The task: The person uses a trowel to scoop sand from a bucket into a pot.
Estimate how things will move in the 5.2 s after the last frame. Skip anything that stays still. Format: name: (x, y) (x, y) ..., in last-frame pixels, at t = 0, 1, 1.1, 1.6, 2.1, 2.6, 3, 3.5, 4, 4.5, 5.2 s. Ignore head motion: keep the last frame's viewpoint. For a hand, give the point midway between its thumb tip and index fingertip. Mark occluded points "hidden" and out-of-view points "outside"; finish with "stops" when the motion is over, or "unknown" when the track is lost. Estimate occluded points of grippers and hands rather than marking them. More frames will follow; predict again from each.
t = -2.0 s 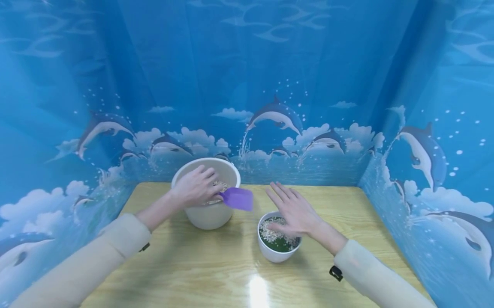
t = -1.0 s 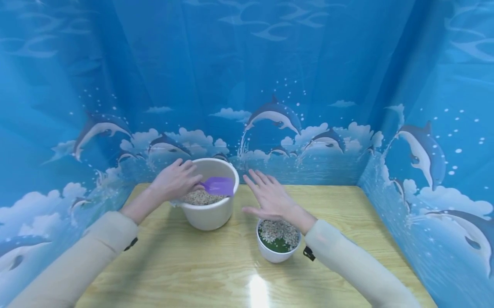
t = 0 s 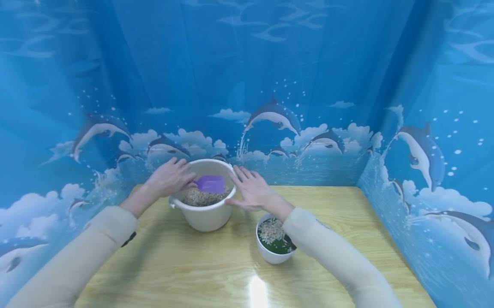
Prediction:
left hand: (191, 183) (191, 178) (190, 178) (191, 178) (188, 174) (190, 177) (191, 178) (195, 178) (197, 182) (198, 185) (202, 189)

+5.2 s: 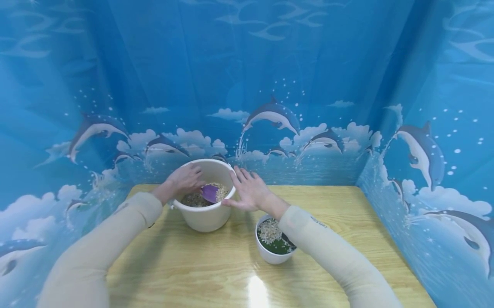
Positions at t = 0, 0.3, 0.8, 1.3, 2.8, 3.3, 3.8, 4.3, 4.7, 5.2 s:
left hand: (201, 189) (201, 190) (204, 194) (205, 194) (200, 189) (196, 188) (194, 187) (191, 186) (189, 186) (187, 185)

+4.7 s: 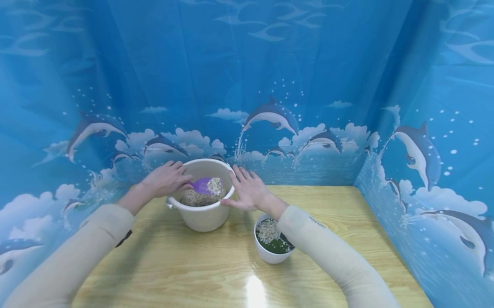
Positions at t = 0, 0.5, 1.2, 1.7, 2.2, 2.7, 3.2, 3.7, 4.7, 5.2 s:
purple plastic trowel: (202, 186) (200, 184) (201, 185) (203, 186) (206, 187) (214, 190) (220, 193) (228, 198) (243, 206) (249, 212)
left hand: (188, 186) (186, 185) (186, 187) (188, 188) (190, 188) (198, 191) (205, 193) (215, 199) (229, 205) (233, 212)

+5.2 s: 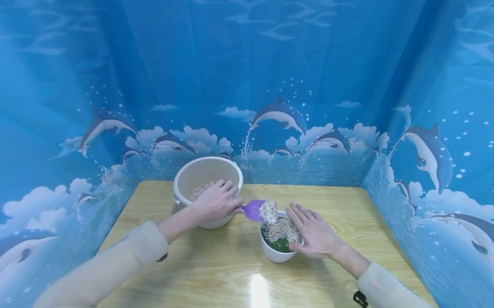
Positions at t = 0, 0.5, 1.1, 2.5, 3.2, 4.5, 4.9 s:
purple plastic trowel: (255, 210) (258, 217) (262, 224) (265, 228) (266, 228) (266, 226) (265, 223)
left hand: (239, 209) (244, 214) (248, 218) (253, 221) (255, 220) (256, 216) (252, 211)

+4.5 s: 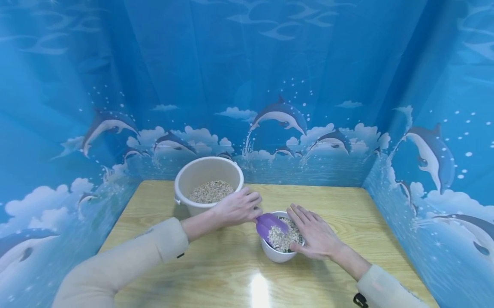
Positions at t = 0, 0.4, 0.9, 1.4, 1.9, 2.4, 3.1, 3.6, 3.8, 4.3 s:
purple plastic trowel: (267, 226) (266, 223) (262, 219) (261, 217) (259, 212) (253, 209) (243, 205) (230, 198) (225, 195) (219, 188)
left hand: (257, 216) (253, 211) (248, 205) (245, 201) (244, 199) (239, 201) (228, 201) (215, 196) (211, 193) (199, 190)

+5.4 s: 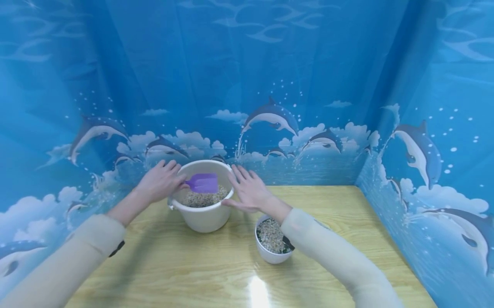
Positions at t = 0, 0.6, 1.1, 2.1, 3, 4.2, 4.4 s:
purple plastic trowel: (199, 183) (197, 180) (197, 179) (197, 184) (197, 189) (199, 194) (199, 194)

